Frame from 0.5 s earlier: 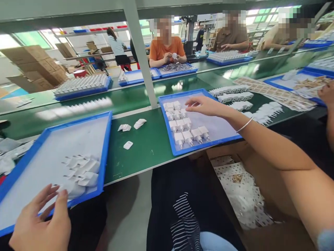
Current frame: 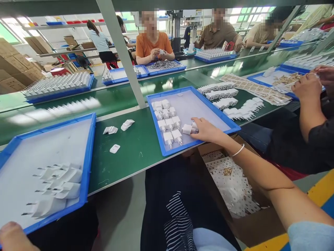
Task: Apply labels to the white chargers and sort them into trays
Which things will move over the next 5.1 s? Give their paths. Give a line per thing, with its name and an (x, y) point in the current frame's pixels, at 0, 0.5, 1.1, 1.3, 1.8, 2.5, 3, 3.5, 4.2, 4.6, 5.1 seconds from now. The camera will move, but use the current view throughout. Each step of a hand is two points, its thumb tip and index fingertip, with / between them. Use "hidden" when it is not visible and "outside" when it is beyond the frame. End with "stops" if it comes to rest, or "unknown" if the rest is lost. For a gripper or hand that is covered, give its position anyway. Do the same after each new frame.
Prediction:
white charger: (187, 129) (188, 125) (155, 179) (122, 190) (98, 188) (101, 201) (123, 193) (87, 220) (95, 225) (102, 218) (98, 216)
white charger: (195, 127) (193, 121) (169, 163) (132, 173) (111, 166) (122, 174) (135, 180) (103, 203) (111, 206) (117, 199) (110, 198)
right hand: (189, 135)/(191, 119) (184, 132)/(188, 112) (161, 180)/(173, 176) (144, 195)/(133, 179) (116, 161)/(110, 162) (128, 177)/(122, 167) (147, 178)/(122, 173) (103, 190)/(96, 168) (117, 153)/(120, 150) (122, 156)/(117, 153) (118, 156)/(115, 153)

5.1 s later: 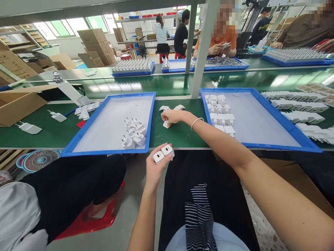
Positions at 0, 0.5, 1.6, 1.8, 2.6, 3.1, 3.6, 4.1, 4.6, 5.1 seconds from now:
white charger: (159, 157) (174, 146) (185, 142) (182, 143) (184, 149) (192, 154) (194, 159) (195, 162) (193, 158) (196, 159)
white charger: (167, 150) (184, 145) (195, 141) (192, 143) (196, 148) (204, 153) (208, 159) (209, 163) (205, 154) (211, 156)
stack of white labels: (166, 124) (184, 135) (196, 130) (193, 133) (196, 133) (196, 139) (200, 143) (202, 146) (195, 141) (200, 142)
left hand: (172, 155)/(167, 145) (188, 153)/(187, 142) (201, 149)/(198, 140) (197, 150)/(194, 142) (202, 157)/(201, 143) (209, 162)/(207, 148) (213, 172)/(212, 154) (215, 177)/(214, 158) (210, 164)/(208, 147) (216, 170)/(213, 149)
right hand: (167, 126)/(165, 123) (187, 135)/(182, 140) (197, 131)/(193, 126) (194, 134)/(187, 129) (198, 136)/(203, 140) (199, 141)/(204, 142) (203, 141)/(206, 144) (204, 145)/(204, 145) (216, 138)/(215, 135) (219, 150)/(213, 149)

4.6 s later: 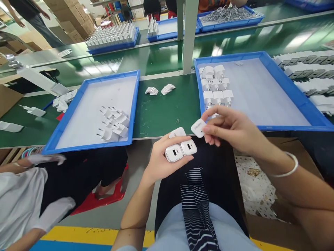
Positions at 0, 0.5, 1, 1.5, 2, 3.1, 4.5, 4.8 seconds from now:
white charger: (174, 153) (176, 155) (177, 156) (178, 158) (179, 158) (175, 161) (183, 152) (183, 153)
white charger: (188, 147) (193, 151) (194, 152) (195, 154) (195, 153) (194, 158) hidden hidden
stack of white labels: (177, 132) (182, 135) (182, 136) (184, 137) (184, 137) (182, 140) (183, 133) (183, 134)
left hand: (194, 158)/(192, 140) (199, 166)/(196, 143) (201, 166)/(198, 144) (200, 167)/(199, 144) (201, 167)/(199, 144) (201, 173)/(198, 148) (196, 152)/(194, 146) (195, 152)/(194, 146)
right hand: (199, 130)/(200, 125) (201, 145)/(194, 145) (197, 149)/(191, 140) (196, 150)/(197, 140) (193, 150)/(200, 142) (199, 134)/(197, 137) (183, 152)/(191, 154) (183, 151)/(191, 154)

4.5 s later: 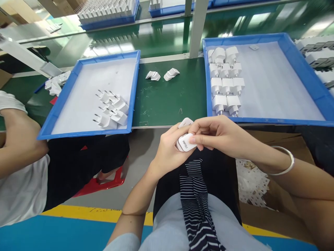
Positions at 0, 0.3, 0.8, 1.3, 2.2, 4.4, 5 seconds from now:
white charger: (184, 143) (184, 144) (186, 143) (188, 144) (185, 151) hidden hidden
stack of white labels: (186, 123) (186, 123) (187, 123) (190, 125) (187, 128) (159, 113) (183, 81)
pair of white chargers: (225, 54) (225, 54) (225, 54) (225, 54) (225, 54) (214, 52) (214, 51)
left hand: (199, 143)/(197, 136) (198, 143)/(197, 137) (198, 142)/(199, 138) (199, 143)/(201, 129) (206, 152)/(207, 132) (165, 129)/(172, 116) (191, 97)/(194, 85)
right hand: (186, 142)/(194, 145) (185, 141)/(194, 144) (185, 145)/(197, 144) (187, 144)/(204, 130) (186, 159)/(185, 128) (205, 60)/(227, 41) unknown

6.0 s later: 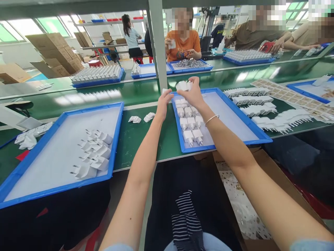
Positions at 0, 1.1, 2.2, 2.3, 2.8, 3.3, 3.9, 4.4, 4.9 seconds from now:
stack of white labels: (165, 91) (167, 139) (175, 163) (176, 163) (177, 165) (176, 169) (170, 160) stops
pair of white chargers: (184, 86) (174, 154) (173, 183) (174, 183) (176, 188) (173, 191) (175, 179) stops
left hand: (174, 95)/(174, 90) (190, 168)/(182, 138) (184, 198)/(188, 175) (184, 196)/(188, 175) (187, 202)/(190, 177) (186, 209)/(190, 182) (181, 182)/(183, 164) (179, 181)/(182, 164) (179, 181)/(182, 163)
right hand: (180, 92)/(187, 79) (185, 165)/(184, 144) (173, 161)/(177, 167) (175, 160)/(177, 167) (177, 164)/(180, 164) (180, 159)/(183, 158) (180, 171)/(186, 173) (179, 173)/(185, 173) (177, 171)/(188, 166)

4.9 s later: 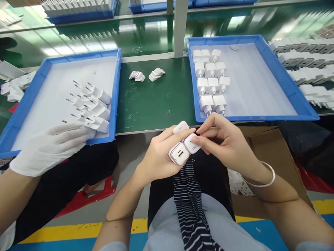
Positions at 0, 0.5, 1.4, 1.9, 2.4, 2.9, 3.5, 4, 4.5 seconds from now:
stack of white labels: (181, 127) (180, 126) (193, 136) (196, 132) (192, 125) stops
pair of white chargers: (186, 149) (184, 147) (193, 158) (195, 154) (191, 148) (192, 148) (192, 148) (193, 149) (195, 145)
left hand: (188, 151)/(196, 132) (193, 150)/(196, 132) (193, 161)/(207, 146) (203, 163)/(213, 143) (204, 151)/(209, 135) (203, 148)/(210, 137) (198, 147)/(204, 138) (197, 148)/(204, 134) (207, 157)/(212, 134)
right hand: (190, 141)/(204, 136) (190, 141)/(203, 140) (195, 137)/(202, 137) (206, 127)/(204, 125) (197, 149)/(198, 143) (194, 148)/(195, 144) (192, 147)/(200, 136) (190, 148)/(208, 136) (210, 134)/(221, 133)

